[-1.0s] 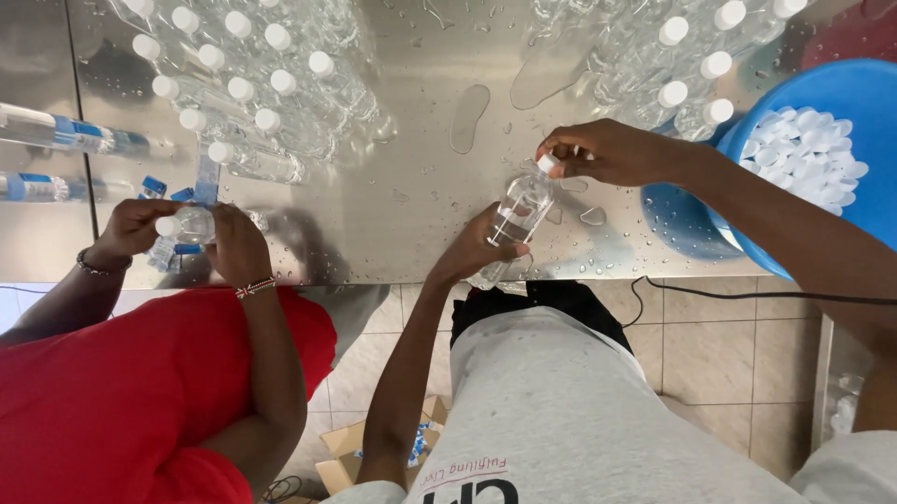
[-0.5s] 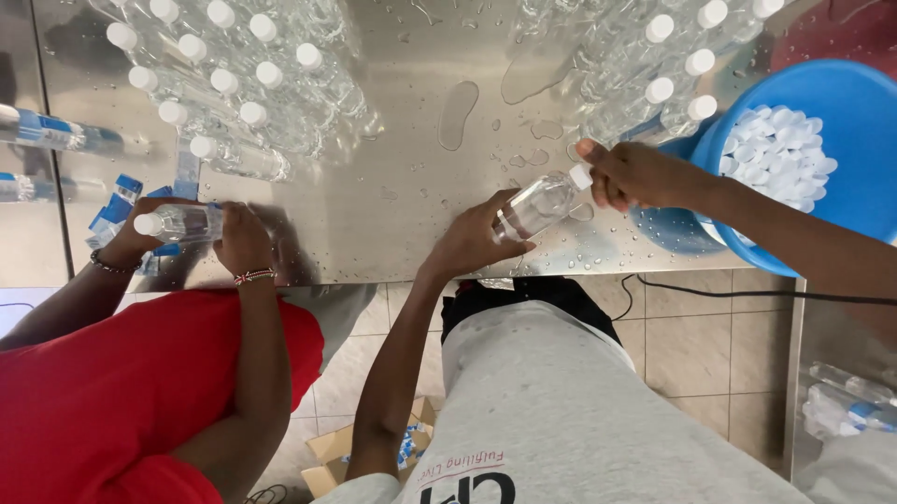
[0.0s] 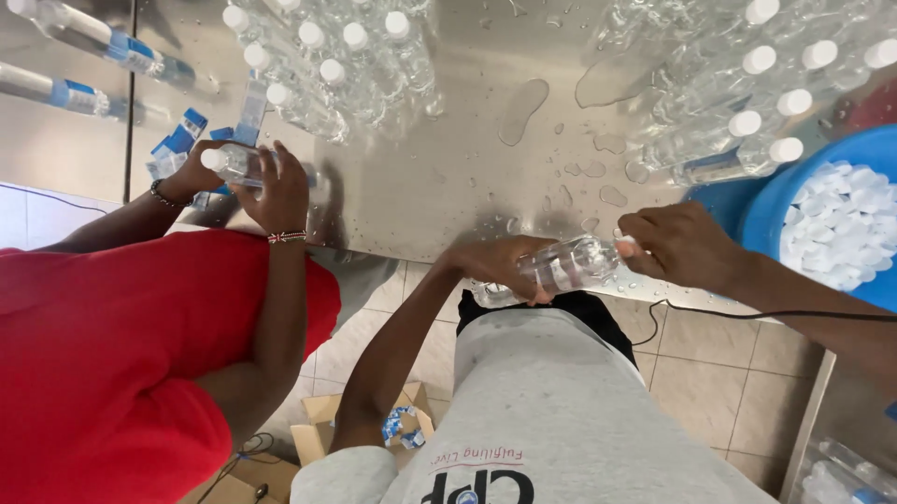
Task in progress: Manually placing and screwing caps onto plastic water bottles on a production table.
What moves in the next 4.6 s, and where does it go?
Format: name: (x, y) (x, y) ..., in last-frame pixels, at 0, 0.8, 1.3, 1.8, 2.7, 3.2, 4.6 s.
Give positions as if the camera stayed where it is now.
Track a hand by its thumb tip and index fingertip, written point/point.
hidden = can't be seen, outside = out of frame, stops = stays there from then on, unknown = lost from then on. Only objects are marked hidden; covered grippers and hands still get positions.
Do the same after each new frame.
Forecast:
clear water bottle with white cap: (565, 267) (347, 148) (348, 134) stops
clear water bottle with white cap: hidden hidden (654, 67) (580, 175) (596, 219) (602, 235) (378, 166)
left hand: (546, 299)/(576, 259) (380, 139)/(319, 146) (432, 157)/(377, 154) (574, 211)/(558, 190) (576, 266)/(569, 216) (567, 277)/(577, 227) (269, 165)/(302, 137)
right hand: (622, 247)/(638, 244) (729, 72)/(748, 62) (665, 44)/(696, 19) (617, 115)/(617, 109) (625, 195)/(635, 193) (645, 229)/(642, 190) (598, 222)/(598, 245)

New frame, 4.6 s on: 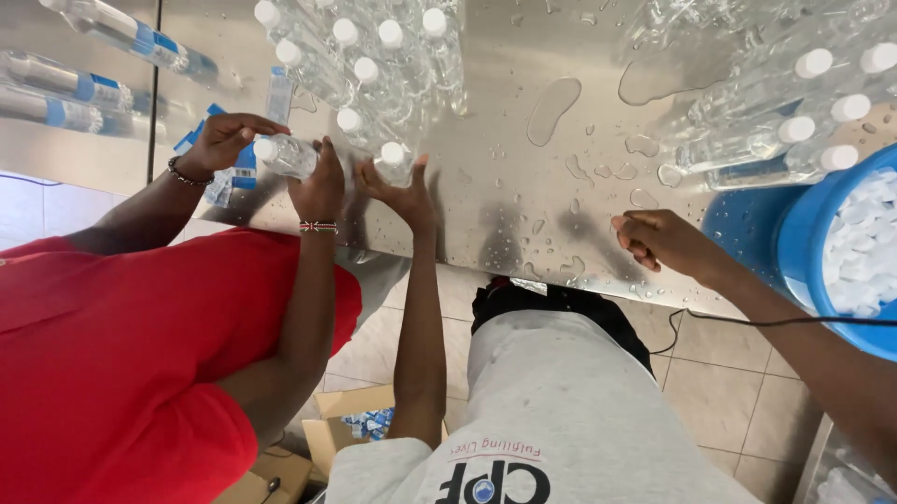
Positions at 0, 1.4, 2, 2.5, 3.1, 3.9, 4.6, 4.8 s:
clear water bottle with white cap: (397, 165) (318, 117) stops
clear water bottle with white cap: (750, 92) (664, 128) (585, 206) (614, 221) (619, 236) (344, 109) (362, 95) (362, 95)
clear water bottle with white cap: (736, 146) (736, 146) (736, 146) (736, 146) (736, 146) (730, 140) (601, 184) (560, 194)
left hand: (285, 162)/(318, 134) (587, 202)/(549, 139) (583, 219)/(579, 210) (591, 253)/(595, 224) (586, 251)/(604, 210) (369, 105)/(304, 117) (610, 233)/(592, 182) (581, 216)/(566, 199)
right hand: (622, 225)/(621, 249) (658, 112)/(673, 95) (631, 167)/(626, 145) (635, 180)/(626, 164) (656, 206)/(673, 228) (747, 143)/(784, 117) (648, 152)/(646, 133) (639, 174)/(631, 161)

